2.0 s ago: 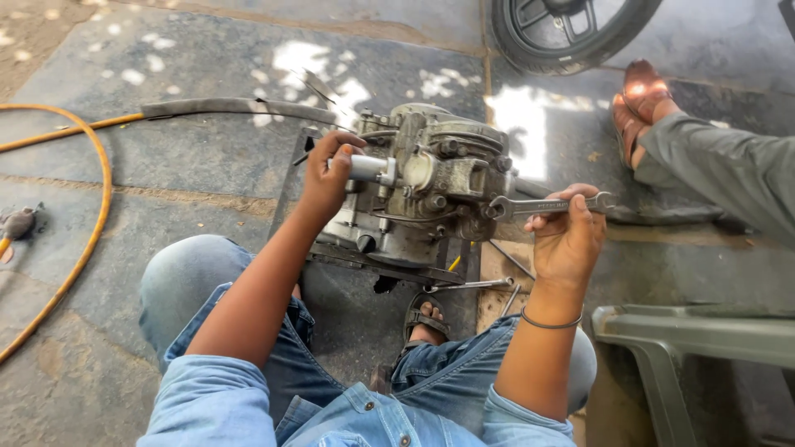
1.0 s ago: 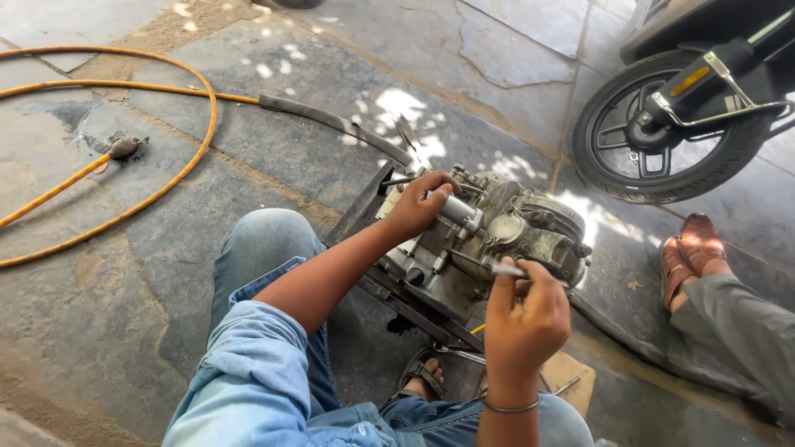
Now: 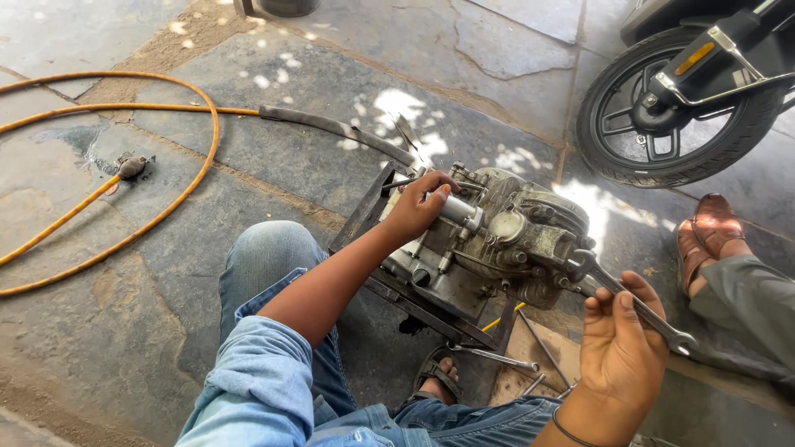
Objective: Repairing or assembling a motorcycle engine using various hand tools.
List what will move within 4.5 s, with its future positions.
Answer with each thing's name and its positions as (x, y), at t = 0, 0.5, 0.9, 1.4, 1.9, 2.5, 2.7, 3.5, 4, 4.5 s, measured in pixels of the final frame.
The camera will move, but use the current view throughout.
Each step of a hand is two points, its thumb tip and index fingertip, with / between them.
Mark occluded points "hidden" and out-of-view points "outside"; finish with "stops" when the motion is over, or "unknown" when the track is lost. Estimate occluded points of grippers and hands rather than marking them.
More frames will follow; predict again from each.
steel double open-ended spanner: (631, 302) (658, 301) (649, 301) (633, 292) (622, 291) (582, 337) (557, 330) (706, 314) (625, 290) (600, 286)
right hand: (628, 294)/(630, 280) (659, 292)/(654, 295) (653, 291)/(649, 290) (663, 296)/(655, 281) (643, 290)/(644, 277) (593, 337)/(600, 335) (558, 327)/(575, 330) (718, 299)/(677, 286) (660, 293)/(642, 286) (630, 287)/(617, 281)

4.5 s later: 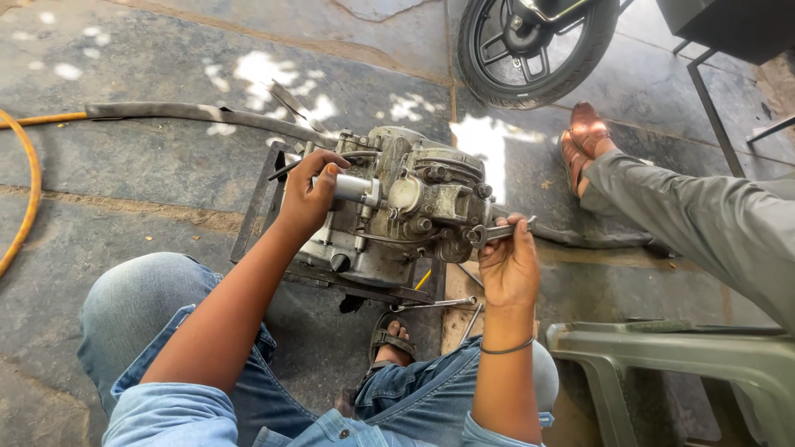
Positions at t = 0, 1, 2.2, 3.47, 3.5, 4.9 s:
steel double open-ended spanner: (502, 231) (529, 250) (508, 273) (451, 282) (451, 282) (411, 264)
left hand: (334, 168)/(343, 168) (332, 172)/(341, 171) (316, 173)/(326, 171) (332, 162)/(346, 151) (332, 161)/(345, 151) (338, 169)/(350, 165)
right hand: (527, 224)/(515, 222) (557, 255)/(557, 240) (509, 270)/(514, 244) (413, 326)/(428, 328) (413, 325)/(423, 328) (361, 256)/(370, 282)

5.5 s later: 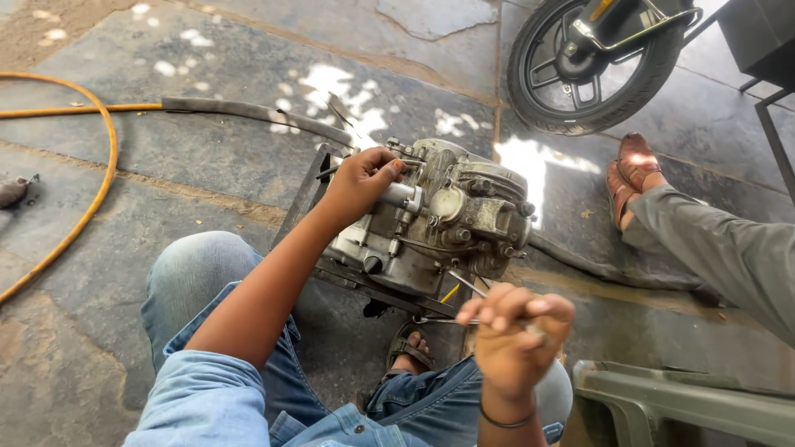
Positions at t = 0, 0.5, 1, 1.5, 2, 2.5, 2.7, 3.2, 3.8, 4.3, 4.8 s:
steel double open-ended spanner: (494, 302) (566, 260) (561, 256) (553, 267) (555, 269) (551, 253) (554, 258) (536, 279) (510, 287) (546, 255) (544, 252)
left hand: (398, 167)/(401, 168) (400, 176)/(403, 176) (400, 173)/(406, 172) (401, 174)/(405, 172) (394, 170)/(399, 170) (391, 170)/(393, 170) (390, 172)/(392, 168) (392, 171)/(395, 172) (381, 173)/(389, 173) stops
right hand: (529, 350)/(527, 310) (632, 276)/(610, 279) (617, 257)/(603, 269) (606, 263)/(596, 273) (605, 265)/(578, 271) (592, 241)/(571, 252) (592, 244)/(575, 262) (526, 274)/(540, 281) (506, 281)/(513, 276) (522, 247)/(542, 249) (519, 242)/(550, 259)

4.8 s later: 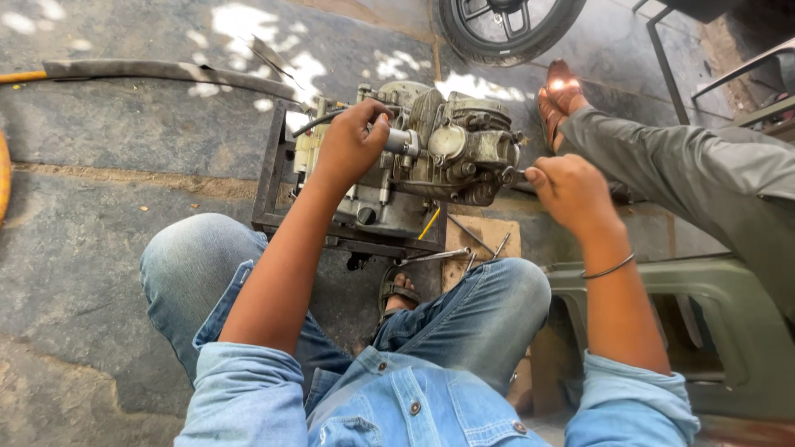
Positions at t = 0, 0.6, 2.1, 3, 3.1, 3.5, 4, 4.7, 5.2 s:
steel double open-ended spanner: (547, 183) (545, 183) (544, 190) (531, 202) (530, 202) (526, 204) (526, 205) (506, 202) (489, 206)
left hand: (385, 122)/(388, 119) (382, 127)/(392, 125) (379, 125)/(388, 124) (377, 126)/(387, 125) (378, 125)/(388, 124) (381, 126)/(393, 123) (383, 124)/(388, 122) (421, 134)/(413, 115) (453, 188)/(474, 163)
right hand: (525, 177)/(550, 188) (505, 188)/(552, 191) (509, 194)/(546, 199) (504, 193)/(531, 206) (503, 192)/(530, 206) (508, 192)/(528, 214) (515, 193)/(522, 206) (496, 206)/(505, 187) (476, 207)/(486, 190)

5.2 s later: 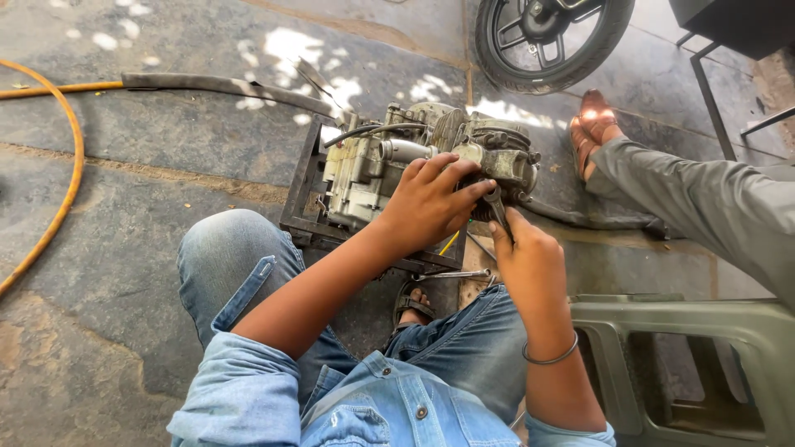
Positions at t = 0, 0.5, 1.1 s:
steel double open-ended spanner: (504, 223) (462, 219) (444, 239)
left hand: (470, 204)/(491, 181) (460, 203)/(477, 151) (419, 125)/(398, 84)
right hand: (491, 224)/(503, 208) (473, 204)/(459, 208) (461, 224)/(435, 232)

